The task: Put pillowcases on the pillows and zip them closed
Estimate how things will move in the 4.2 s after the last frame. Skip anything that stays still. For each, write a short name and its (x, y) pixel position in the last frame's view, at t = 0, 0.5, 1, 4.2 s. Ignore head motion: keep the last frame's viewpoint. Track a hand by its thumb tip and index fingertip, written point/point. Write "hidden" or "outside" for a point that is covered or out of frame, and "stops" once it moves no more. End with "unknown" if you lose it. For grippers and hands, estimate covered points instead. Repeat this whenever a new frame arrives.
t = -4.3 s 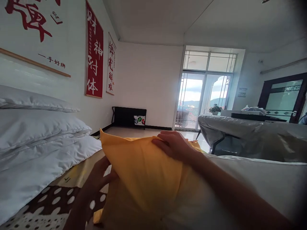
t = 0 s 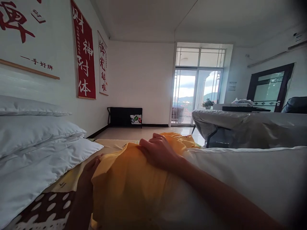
yellow carrot-print pillowcase: (132, 185) (128, 184) (130, 178) (135, 182)
white pillow: (225, 185) (221, 181) (218, 176) (216, 179)
right hand: (141, 146)/(145, 151) (138, 141)/(145, 143) (130, 139)/(136, 146) (147, 150)/(155, 153)

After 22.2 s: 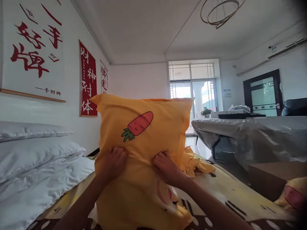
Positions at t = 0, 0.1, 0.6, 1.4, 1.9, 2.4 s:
yellow carrot-print pillowcase: (140, 163) (141, 162) (140, 159) (136, 161) (136, 164) (139, 180)
white pillow: hidden hidden hidden hidden (139, 215) (146, 222)
left hand: (123, 155)/(126, 155) (124, 156)/(127, 157) (117, 162)/(118, 159) (116, 174)/(113, 178) unknown
right hand: (155, 165)/(155, 168) (156, 159)/(156, 162) (156, 157)/(157, 160) (159, 159)/(157, 165) (162, 155)/(160, 159) (165, 176)/(163, 174)

